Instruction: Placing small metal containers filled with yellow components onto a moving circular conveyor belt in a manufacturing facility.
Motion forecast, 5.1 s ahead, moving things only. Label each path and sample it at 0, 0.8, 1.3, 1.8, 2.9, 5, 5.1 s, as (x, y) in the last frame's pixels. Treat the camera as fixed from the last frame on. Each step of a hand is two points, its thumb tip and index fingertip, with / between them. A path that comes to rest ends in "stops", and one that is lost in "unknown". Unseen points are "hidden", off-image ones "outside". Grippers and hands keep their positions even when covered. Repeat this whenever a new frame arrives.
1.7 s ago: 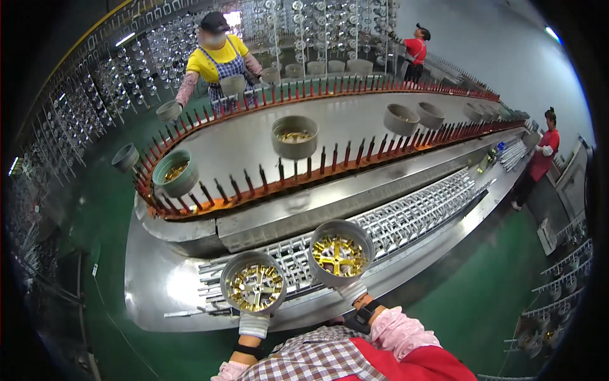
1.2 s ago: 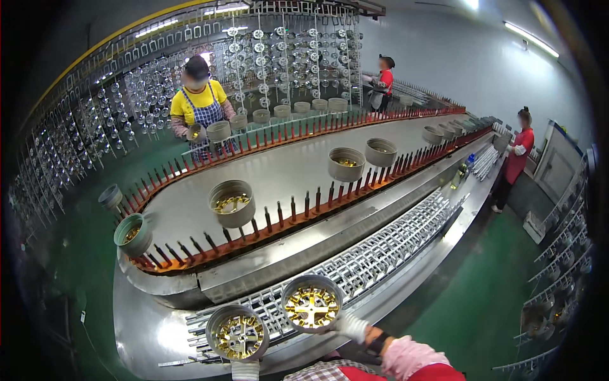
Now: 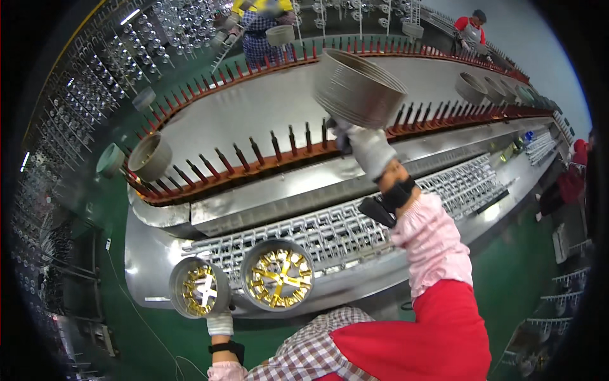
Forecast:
grey round container with gold parts: (357, 89) (371, 232) (369, 234) (355, 244) (332, 269) stops
grey round container with gold parts: (494, 90) (494, 90) (494, 90) (494, 90) (481, 137) (355, 257) (355, 257)
blue-grey round container with gold parts: hidden hidden hidden (552, 108) (552, 108) (470, 93) (467, 90)
long metal rack rod with pegs: (328, 270) (333, 266) (333, 268) (384, 260) (387, 254) (392, 257) (392, 258)
left hand: (221, 304)/(218, 295) (220, 297)/(219, 294) (226, 301)/(220, 298) (348, 290)/(339, 278) (360, 274)/(352, 265) (344, 294)/(337, 293) (346, 293)/(337, 293)
right hand: (346, 135)/(342, 133) (363, 259)/(358, 255) (359, 269)/(353, 263) (388, 263)/(378, 261) (456, 172)/(452, 167) (457, 111)/(458, 108) (458, 105)/(458, 103)

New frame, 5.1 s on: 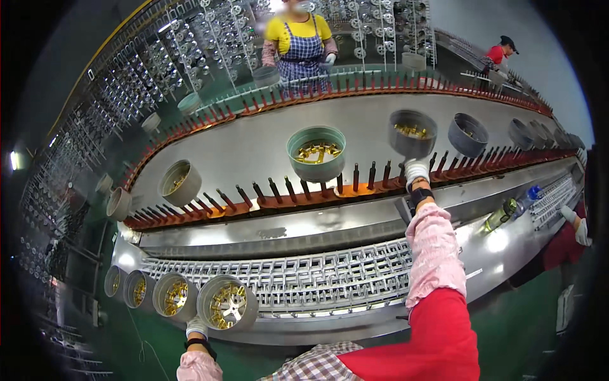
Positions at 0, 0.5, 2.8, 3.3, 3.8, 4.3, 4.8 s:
blue-grey round container with gold parts: (412, 133) (384, 235) (359, 297) stops
grey round container with gold parts: hidden (538, 157) (538, 157) (481, 141) (531, 191) (493, 244) (495, 237)
long metal rack rod with pegs: (276, 312) (284, 308) (287, 304) (300, 313) (330, 305) (371, 292) (404, 285)
left hand: (206, 316)/(205, 314) (205, 312)/(206, 309) (293, 293)/(300, 286) (317, 312)/(316, 305) (342, 295)/(343, 288) (383, 286)/(382, 282) (413, 282)/(407, 278)
right hand: (409, 155)/(413, 152) (381, 264)/(376, 258) (479, 194)/(479, 185) (458, 158)/(458, 153) (490, 215)/(486, 209) (467, 265)/(464, 261) (473, 259)/(470, 256)

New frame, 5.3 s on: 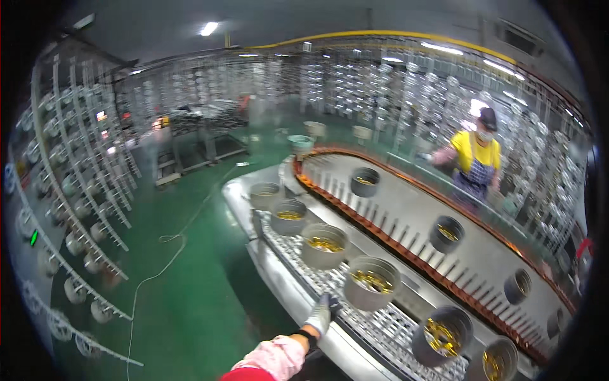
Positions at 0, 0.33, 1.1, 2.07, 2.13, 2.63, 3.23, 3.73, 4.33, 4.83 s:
grey round container with gold parts: (265, 195) (262, 190) (86, 81) hidden hidden hidden hidden hidden hidden hidden
blue-grey round container with gold parts: (288, 216) (287, 219) (107, 144) hidden (33, 102) hidden hidden hidden hidden hidden
grey round container with gold parts: (324, 245) (324, 260) (142, 251) (38, 151) (40, 158) (29, 198) hidden hidden hidden hidden
grey round container with gold parts: (371, 283) (368, 312) outside (41, 204) (42, 212) (46, 237) hidden hidden hidden hidden
blue-grey round container with gold parts: (442, 336) (431, 372) hidden hidden hidden (65, 266) hidden hidden hidden hidden
grey round container with gold parts: (493, 365) hidden hidden hidden hidden (91, 294) hidden hidden hidden hidden
long metal rack rod with pegs: (350, 312) (325, 307) (113, 287) (25, 191) (27, 196) hidden hidden hidden hidden hidden
left hand: (325, 294)/(333, 298) (314, 283)/(329, 288) (118, 298)/(140, 295) (21, 185)/(28, 186) (23, 191)/(30, 192) (22, 231)/(21, 229) (58, 225)/(56, 220) (192, 176)/(195, 178) (288, 205)/(293, 204) (293, 215)/(297, 212)
right hand: (424, 371)/(429, 363) (393, 368)/(398, 359) outside (258, 374)/(261, 367) (254, 373)/(257, 365) (228, 354)/(229, 346) (251, 306)/(255, 304) (270, 282)/(274, 282) (279, 298)/(285, 302) (293, 284)/(297, 291)

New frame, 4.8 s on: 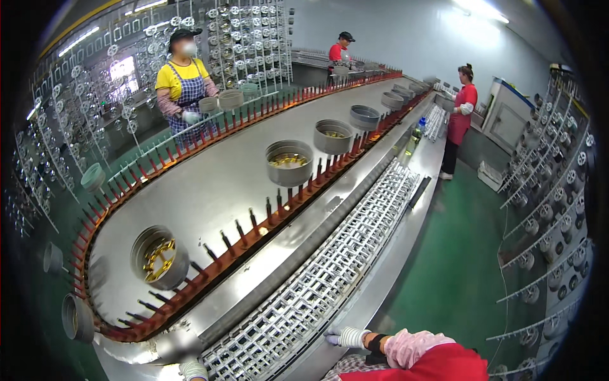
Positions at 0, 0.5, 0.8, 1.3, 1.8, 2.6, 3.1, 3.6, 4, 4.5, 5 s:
long metal rack rod with pegs: hidden (331, 288) (349, 260) (372, 294) (372, 294) (349, 301) (340, 303) (332, 320) (324, 319) (318, 315) (338, 300)
grey round container with gold parts: (333, 135) (333, 135) (333, 135) (333, 135) (333, 135) (333, 135) (186, 228) (82, 294) outside (243, 362) (260, 365)
left hand: (203, 361)/(194, 356) outside outside outside outside (222, 370)/(213, 359) (229, 245)/(218, 242) (144, 313)/(148, 307) outside (276, 368)/(277, 363) (282, 367)/(273, 360)
right hand: (328, 339)/(326, 335) (339, 280)/(325, 283) (366, 247)/(355, 251) (385, 277)/(370, 283) (373, 276)/(360, 282) (367, 260)/(366, 249) (361, 253)/(352, 256) (362, 250)/(352, 251) (359, 244)/(350, 246) (353, 241)/(347, 242) (346, 252)/(345, 251)

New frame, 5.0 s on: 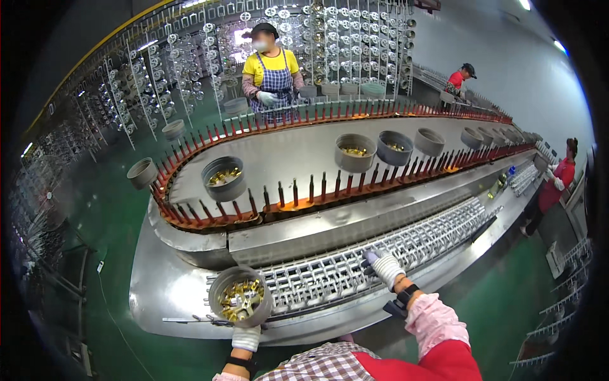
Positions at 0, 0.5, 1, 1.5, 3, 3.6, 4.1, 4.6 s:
long metal rack rod with pegs: (343, 291) (330, 301) (336, 297) (336, 302) (352, 293) (352, 303) (349, 304) (359, 297)
blue-grey round container with gold parts: (394, 148) (375, 150) (371, 124) (341, 269) (322, 289) stops
grey round container with gold parts: hidden hidden hidden (453, 142) (453, 142) (427, 144) (419, 122) (424, 240)
left hand: (260, 318)/(257, 308) (255, 325)/(252, 319) (255, 321)/(249, 313) (260, 322)/(259, 319) (261, 321)/(254, 310) (256, 332)/(254, 336) (257, 339)/(254, 341) (261, 325)/(260, 327)
right hand: (373, 251)/(375, 251) (365, 175)/(370, 174) (357, 151)/(352, 146) (333, 289)/(328, 279) (383, 249)/(377, 245) (413, 169)/(417, 163) (407, 138)/(401, 134) (398, 273)/(395, 267)

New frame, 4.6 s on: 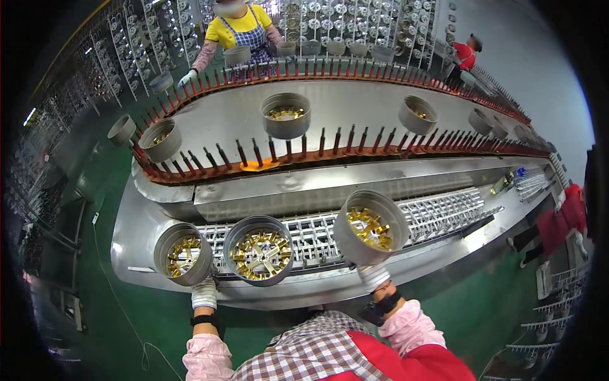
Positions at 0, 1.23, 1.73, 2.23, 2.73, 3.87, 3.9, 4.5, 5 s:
long metal rack rod with pegs: (314, 270) (365, 261) (377, 256) (375, 258) (372, 261) (415, 254) (417, 252) (405, 251) (405, 255)
grey round container with gold parts: (370, 227) (346, 242) (342, 248) stops
grey round container with gold parts: (481, 121) (481, 121) (449, 118) (463, 102) (451, 212) (414, 224) (414, 224) (453, 216) (453, 216)
grey round container with gold parts: hidden hidden hidden hidden (524, 139) (524, 139) (524, 139) (492, 131) (490, 117)
left hand: (207, 282)/(207, 284) (328, 285)/(326, 277) (342, 271)/(336, 261) (346, 270)/(339, 259) (339, 266)/(334, 261) (394, 266)/(388, 258) (401, 264)/(396, 255) (396, 259)/(389, 253) (396, 260)/(392, 261)
right hand: (352, 254)/(350, 246) (348, 267)/(341, 259) (428, 143)/(431, 141) (439, 128)/(434, 122) (419, 242)/(416, 239) (402, 256)/(397, 249) (403, 256)/(399, 249) (481, 148)/(481, 145) (476, 128)/(471, 128)

